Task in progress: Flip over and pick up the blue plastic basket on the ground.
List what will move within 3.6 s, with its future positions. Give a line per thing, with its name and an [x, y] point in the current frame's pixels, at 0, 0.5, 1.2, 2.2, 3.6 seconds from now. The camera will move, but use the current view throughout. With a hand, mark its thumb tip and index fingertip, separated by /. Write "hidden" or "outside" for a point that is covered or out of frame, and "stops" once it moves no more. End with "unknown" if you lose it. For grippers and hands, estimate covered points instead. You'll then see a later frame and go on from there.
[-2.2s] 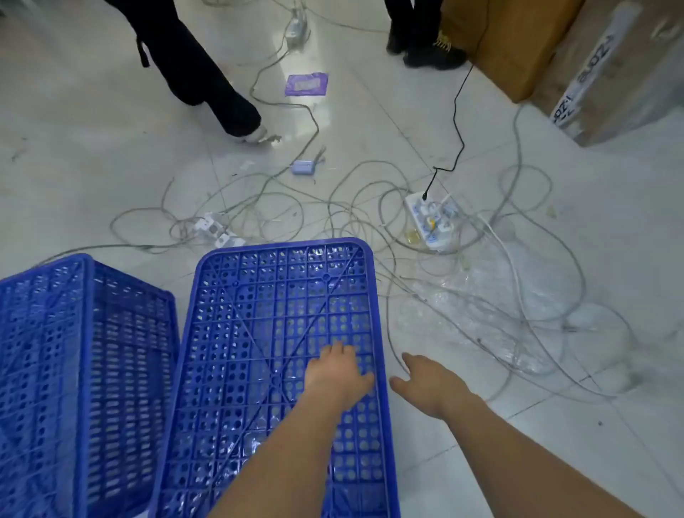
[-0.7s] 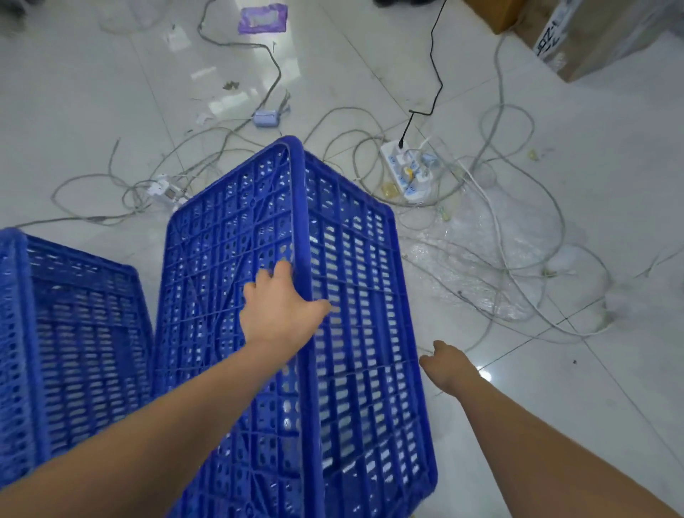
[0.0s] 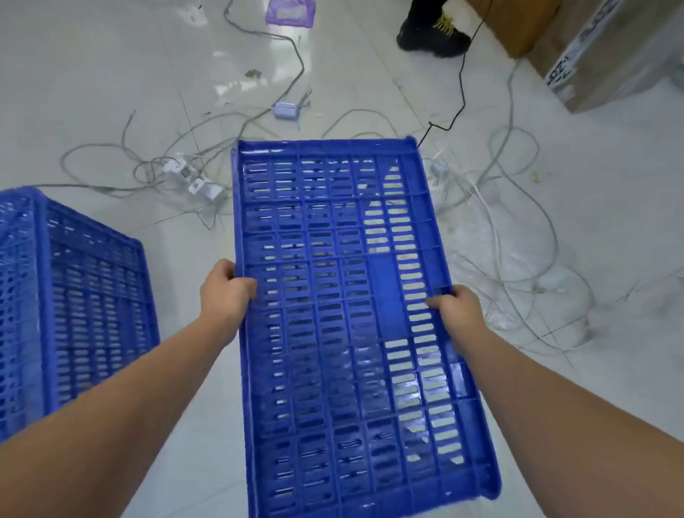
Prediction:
dark blue plastic basket: [353, 331] [348, 294] [339, 267] [284, 280] [304, 305]
left hand: [250, 294]/[242, 283] [247, 265]/[244, 255] [305, 226]/[275, 202] [275, 240]/[266, 241] [205, 327]/[201, 316]
right hand: [425, 303]/[429, 295] [415, 270]/[415, 255] [402, 249]/[404, 255] [363, 242]/[351, 265] [398, 288]/[399, 279]

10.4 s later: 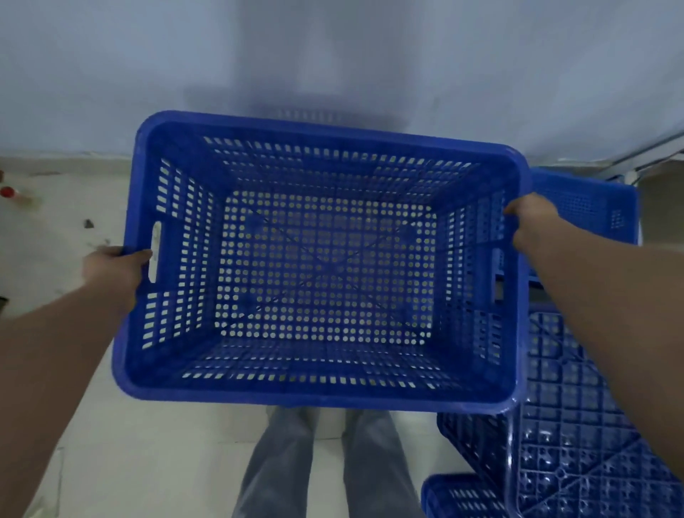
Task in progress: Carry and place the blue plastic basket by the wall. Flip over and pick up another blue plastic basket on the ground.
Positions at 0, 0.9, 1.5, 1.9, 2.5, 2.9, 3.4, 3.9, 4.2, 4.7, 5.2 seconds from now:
dark blue plastic basket: [326, 267] [329, 238] [377, 261] stops
left hand: [154, 246]/[133, 245] [186, 213]/[177, 208] [224, 223]/[209, 212] [348, 73]/[333, 31] unknown
right hand: [512, 210]/[523, 201] [467, 169]/[482, 152] [441, 176]/[454, 167] [549, 135]/[556, 84] unknown

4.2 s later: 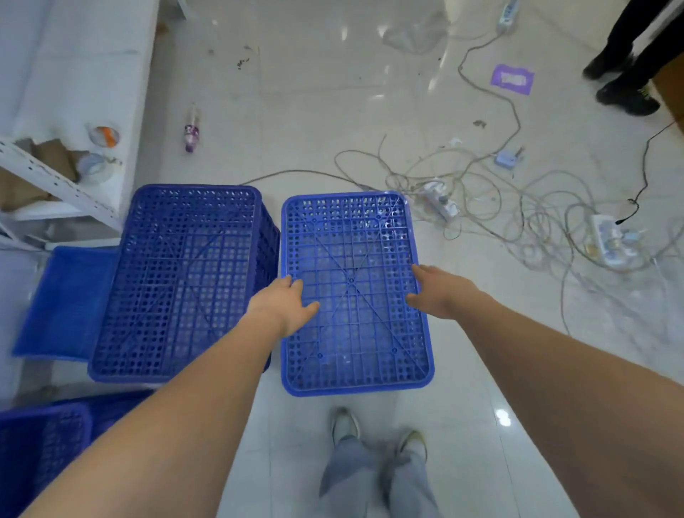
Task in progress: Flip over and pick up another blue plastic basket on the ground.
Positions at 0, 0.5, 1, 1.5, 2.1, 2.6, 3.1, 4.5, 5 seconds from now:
blue plastic basket: [354, 290] [354, 290] [354, 290] [336, 290] [343, 286] [380, 300] [379, 300] [395, 295] [384, 299]
left hand: [317, 301]/[299, 274] [351, 333]/[338, 312] [399, 310]/[383, 292] [425, 302]/[412, 287] [416, 297]/[397, 286] [362, 296]/[350, 290] [344, 330]/[340, 324] [454, 298]/[433, 281] [462, 303]/[444, 281]
right hand: [405, 292]/[413, 260] [407, 321]/[416, 301] [426, 310]/[433, 295] [451, 323]/[446, 312] [462, 317]/[459, 309] [453, 291]/[469, 288] [439, 274]/[439, 282] [476, 293]/[459, 302] [478, 303]/[459, 313]

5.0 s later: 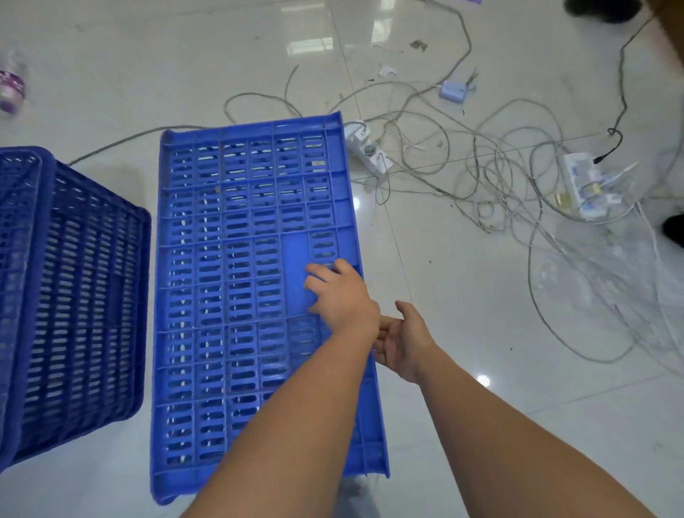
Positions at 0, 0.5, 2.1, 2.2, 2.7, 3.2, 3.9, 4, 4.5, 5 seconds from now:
blue plastic basket: [265, 304] [220, 304] [297, 312] [297, 310] [292, 310] [289, 304] [283, 297] [276, 298] [262, 334] [101, 348]
left hand: [363, 306]/[332, 273] [235, 291]/[189, 266] [204, 354]/[199, 334] [207, 355]/[201, 337] [196, 289]/[172, 254] [177, 276]/[174, 266] [138, 275]/[95, 245] [149, 272]/[123, 264] [87, 298]/[82, 308] outside
right hand: [390, 304]/[355, 325] [354, 301]/[363, 298] [403, 305]/[403, 289] [403, 300]/[403, 282] [421, 345]/[462, 348] [435, 356]/[467, 367] [424, 307]/[432, 304] [422, 316]/[432, 312] [462, 317]/[474, 306] [617, 167]/[628, 126]

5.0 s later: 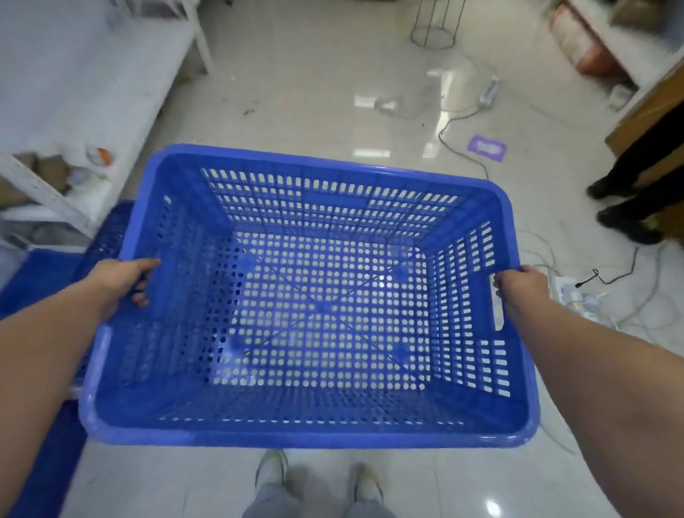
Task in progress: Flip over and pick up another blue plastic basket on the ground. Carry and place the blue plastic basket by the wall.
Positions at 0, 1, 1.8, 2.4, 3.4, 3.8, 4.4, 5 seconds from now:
blue plastic basket: [321, 301] outside hidden outside outside outside outside outside
right hand: [494, 281]/[501, 268] outside outside outside outside outside outside outside

